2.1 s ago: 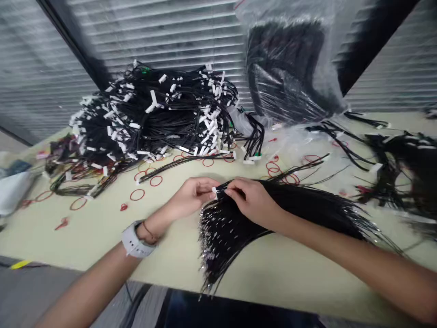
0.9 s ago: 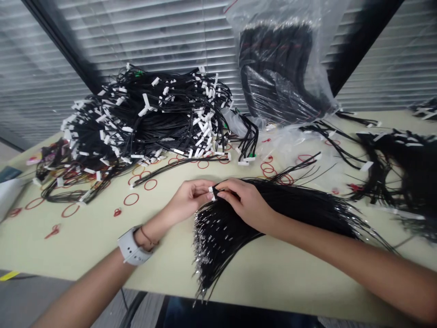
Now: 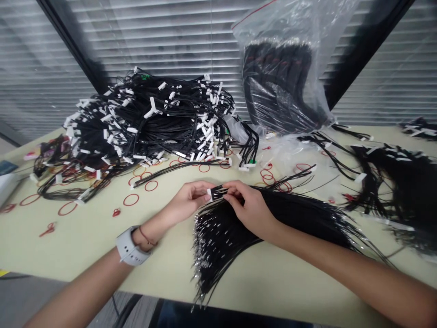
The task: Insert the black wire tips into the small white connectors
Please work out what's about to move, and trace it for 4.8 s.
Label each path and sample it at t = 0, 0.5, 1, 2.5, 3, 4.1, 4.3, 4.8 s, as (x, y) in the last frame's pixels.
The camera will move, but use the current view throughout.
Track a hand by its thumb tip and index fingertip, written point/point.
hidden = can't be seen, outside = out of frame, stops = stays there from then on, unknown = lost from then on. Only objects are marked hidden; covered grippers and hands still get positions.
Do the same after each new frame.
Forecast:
right hand: (228, 195)/(223, 189) (226, 197)/(223, 192) (226, 199)/(222, 195) (226, 201)/(220, 196) (226, 201)/(220, 197) (227, 200)/(220, 201) (225, 202)/(221, 205) (224, 200)/(222, 206)

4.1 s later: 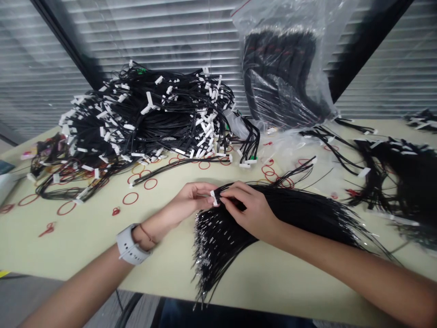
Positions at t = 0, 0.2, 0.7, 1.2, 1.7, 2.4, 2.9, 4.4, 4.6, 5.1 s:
white connector with black wires attached: (215, 197) (215, 197) (215, 197) (213, 196) (212, 194) (213, 196) (213, 194) (209, 190) stops
left hand: (218, 200)/(221, 191) (218, 200)/(221, 191) (219, 199)/(221, 190) (215, 200)/(220, 192) (215, 197)/(219, 188) (215, 199)/(220, 191) (215, 197)/(220, 189) (212, 194)/(214, 187) stops
right hand: (227, 198)/(221, 199) (226, 199)/(222, 203) (225, 198)/(222, 204) (229, 193)/(225, 199) (228, 200)/(224, 205) (228, 204)/(223, 203) (226, 204)/(221, 204) (229, 190)/(226, 195) (231, 194)/(230, 200) (231, 195)/(231, 203)

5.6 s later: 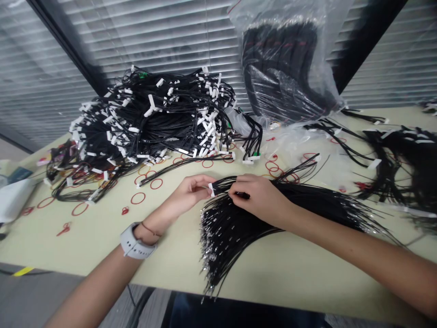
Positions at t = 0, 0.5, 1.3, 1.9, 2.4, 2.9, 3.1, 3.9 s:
left hand: (214, 191)/(219, 183) (213, 193)/(219, 184) (214, 193)/(219, 184) (214, 193)/(219, 184) (214, 194)/(219, 185) (213, 198)/(224, 190) (214, 200)/(225, 191) (216, 192)/(221, 183)
right hand: (233, 194)/(235, 201) (234, 194)/(233, 200) (234, 194)/(234, 200) (234, 195)/(233, 200) (235, 199)/(234, 205) (233, 193)/(234, 199) (231, 193)/(231, 198) (229, 198)/(223, 190)

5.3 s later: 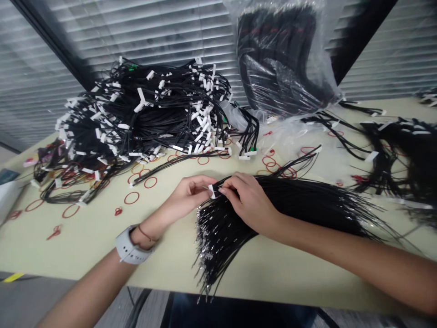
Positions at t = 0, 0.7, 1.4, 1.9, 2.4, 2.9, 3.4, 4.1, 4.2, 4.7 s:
right hand: (223, 188)/(225, 194) (224, 187)/(226, 193) (233, 187)/(222, 190) (231, 188)/(223, 183) (235, 189)/(232, 197) (235, 195)/(235, 205) (234, 204)/(236, 212) (233, 192)/(231, 192) stops

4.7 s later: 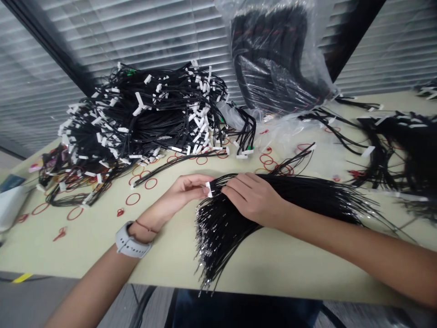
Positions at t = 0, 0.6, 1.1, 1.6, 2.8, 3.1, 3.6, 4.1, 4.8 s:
right hand: (227, 191)/(228, 193) (229, 189)/(230, 195) (229, 190)/(228, 195) (223, 187)/(223, 194) (236, 185)/(234, 184) (237, 183)/(236, 182) (240, 166)/(240, 171) (232, 183)/(234, 186) (226, 193)/(216, 197)

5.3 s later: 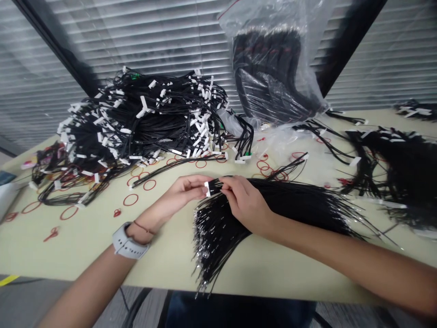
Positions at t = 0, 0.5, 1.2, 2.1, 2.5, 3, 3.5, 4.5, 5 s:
white connector with black wires attached: (209, 189) (209, 190) (211, 187) (272, 140) (291, 131) (297, 130) (301, 130) hidden hidden
left hand: (211, 189)/(215, 181) (210, 190)/(214, 182) (211, 189)/(214, 179) (270, 169)/(267, 171) (232, 184)/(231, 192) (276, 202)/(260, 136) (288, 155)/(282, 136) (277, 215)/(280, 176) (275, 215)/(272, 178)
right hand: (229, 189)/(217, 183) (224, 195)/(213, 188) (226, 186)/(215, 181) (278, 127)/(276, 127) (294, 118)/(291, 117) (302, 115)/(296, 120) (305, 115)/(295, 115) unknown

